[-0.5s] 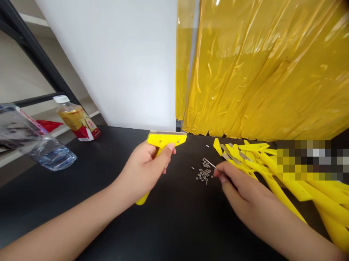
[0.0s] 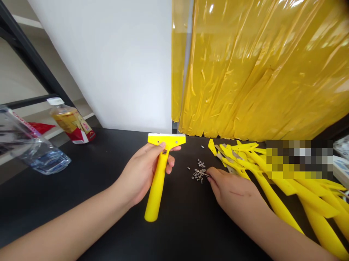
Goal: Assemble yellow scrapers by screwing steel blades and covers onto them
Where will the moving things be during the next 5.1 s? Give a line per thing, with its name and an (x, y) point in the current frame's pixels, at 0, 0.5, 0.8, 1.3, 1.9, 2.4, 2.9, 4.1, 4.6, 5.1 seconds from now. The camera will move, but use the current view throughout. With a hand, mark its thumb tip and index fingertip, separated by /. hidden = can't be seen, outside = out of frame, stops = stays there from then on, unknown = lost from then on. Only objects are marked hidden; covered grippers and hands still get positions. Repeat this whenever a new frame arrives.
yellow scraper with steel blade: (160, 171) (160, 172) (160, 172) (184, 212) (183, 204) (186, 207) (189, 213) (183, 202) (188, 213) (187, 208)
small screwdriver: (209, 175) (208, 176) (211, 176) (215, 174) (216, 176) (213, 176) (211, 177) (211, 178) hidden hidden
left hand: (168, 144)/(174, 146) (168, 145)/(173, 150) (172, 146)/(176, 149) (205, 193)/(207, 207) (202, 191)/(203, 205) (204, 197)/(206, 210) (207, 206)/(208, 217) (201, 192)/(200, 204) (207, 205)/(208, 217) (204, 197)/(203, 211)
right hand: (213, 178)/(212, 182) (213, 178)/(208, 178) (215, 177)/(218, 185) (205, 182)/(204, 194) (208, 182)/(200, 190) (206, 182)/(202, 194) (201, 193)/(202, 198) (207, 185)/(200, 188) unknown

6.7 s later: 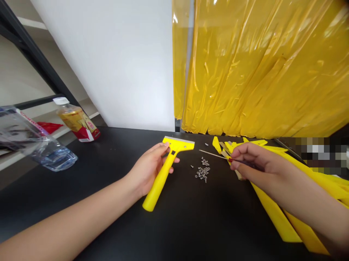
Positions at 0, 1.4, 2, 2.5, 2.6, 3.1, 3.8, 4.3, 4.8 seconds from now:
yellow scraper with steel blade: (165, 170) (166, 178) (167, 180) (171, 195) (171, 196) (171, 196) (167, 194) stops
small screwdriver: (228, 159) (228, 169) (230, 170) (228, 173) (227, 172) (223, 174) (218, 172) (214, 174) (216, 175)
small steel screw: hidden (208, 183) (207, 184) (191, 168) (191, 168) (191, 168) (188, 164) stops
left hand: (172, 147)/(172, 146) (183, 156)/(182, 158) (187, 159)/(185, 161) (197, 173)/(191, 176) (197, 174)/(191, 176) (197, 175)/(192, 177) (192, 169)/(184, 170) stops
right hand: (230, 163)/(232, 161) (223, 163)/(227, 171) (223, 170)/(223, 174) (230, 178)/(227, 174) (229, 176)/(226, 172) (225, 181)/(221, 177) (226, 182)/(221, 173) (222, 187)/(222, 185) (218, 183)/(217, 175)

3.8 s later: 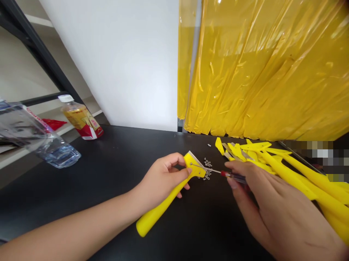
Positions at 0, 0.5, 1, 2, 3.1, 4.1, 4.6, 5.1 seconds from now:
yellow scraper with steel blade: (172, 194) (171, 193) (170, 192) (170, 191) (169, 178) (118, 148) (113, 151) (113, 151)
small screwdriver: (222, 173) (218, 175) (220, 176) (218, 178) (214, 177) (295, 203) hidden hidden
yellow scraper handle: hidden hidden hidden hidden hidden (273, 201) (227, 194) (171, 186)
left hand: (195, 169)/(187, 170) (194, 168)/(188, 169) (193, 168)/(188, 169) (193, 166)/(188, 168) (186, 162)/(187, 159) (137, 136)/(130, 131) (196, 155)/(201, 148) (185, 149)/(184, 163)
right hand: (231, 184)/(225, 174) (227, 189)/(226, 186) (223, 184)/(221, 176) (224, 186)/(225, 188) (218, 173)/(218, 195) (283, 199)/(304, 219) unknown

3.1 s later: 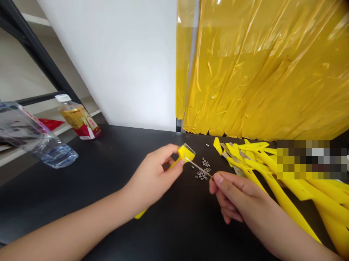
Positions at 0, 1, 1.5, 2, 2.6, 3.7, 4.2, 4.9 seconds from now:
yellow scraper with steel blade: (166, 178) (117, 148) (112, 152) stops
small screwdriver: (212, 177) (292, 202) hidden hidden (234, 156) (214, 164) (206, 167) (206, 174)
yellow scraper handle: hidden (270, 201) (225, 194) (169, 186) (171, 196) (171, 196) (164, 205) (166, 203)
steel blade: hidden hidden hidden hidden hidden (195, 162) (198, 169) (191, 165)
left hand: (183, 162)/(185, 159) (135, 136)/(129, 131) (193, 155)/(199, 148) (183, 149)/(182, 163) (196, 169)/(189, 178) (194, 162)/(192, 178) (194, 169)/(192, 178) (188, 158)/(189, 176)
right hand: (215, 173)/(216, 195) (280, 199)/(301, 218) unknown

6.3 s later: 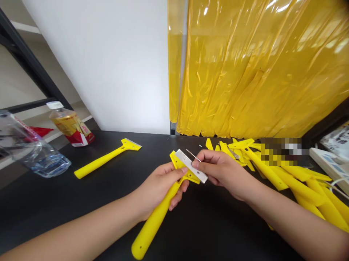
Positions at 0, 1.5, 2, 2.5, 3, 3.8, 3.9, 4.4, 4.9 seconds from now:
small screwdriver: (199, 161) (226, 147) (226, 143) (197, 178) (204, 160) (204, 161) (204, 162) (203, 164) (201, 165)
steel blade: (191, 166) (192, 171) (191, 171) (183, 163) (188, 166) (188, 168) (188, 168) (188, 168) (190, 170)
yellow blade cover: hidden hidden (223, 147) (184, 164) (189, 169) (189, 171) (191, 171) (192, 173) (192, 173)
left hand: (190, 168)/(187, 178) (191, 169)/(187, 185) (191, 169)/(188, 185) (186, 163)/(185, 177) (188, 165)/(189, 177) (189, 170)/(186, 185) (189, 170)/(186, 185) (185, 168)/(188, 182) (184, 164)/(189, 192)
right hand: (192, 163)/(199, 170) (224, 152)/(226, 147) (225, 146)/(227, 144) (197, 171)/(199, 174) (192, 170)/(195, 168) (189, 171)/(198, 178) (188, 172)/(197, 179) (191, 167)/(197, 175) (191, 166)/(194, 174)

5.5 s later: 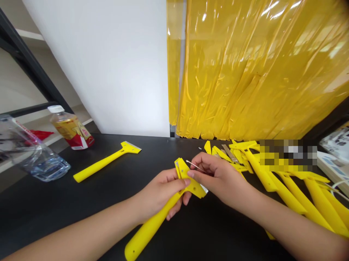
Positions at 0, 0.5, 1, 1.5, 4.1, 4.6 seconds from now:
yellow scraper handle: (164, 210) (164, 208) (165, 206) (165, 206) (170, 194) (171, 198)
steel blade: (195, 177) (192, 171) (191, 171) (191, 170) (188, 159) (190, 158)
yellow blade cover: (191, 178) (187, 174) (187, 175) (187, 174) (185, 165) (188, 164)
right hand: (190, 172)/(194, 175) (193, 169)/(198, 177) (192, 170)/(196, 178) (191, 172)/(195, 179) (191, 175)/(201, 188) (192, 175)/(203, 188)

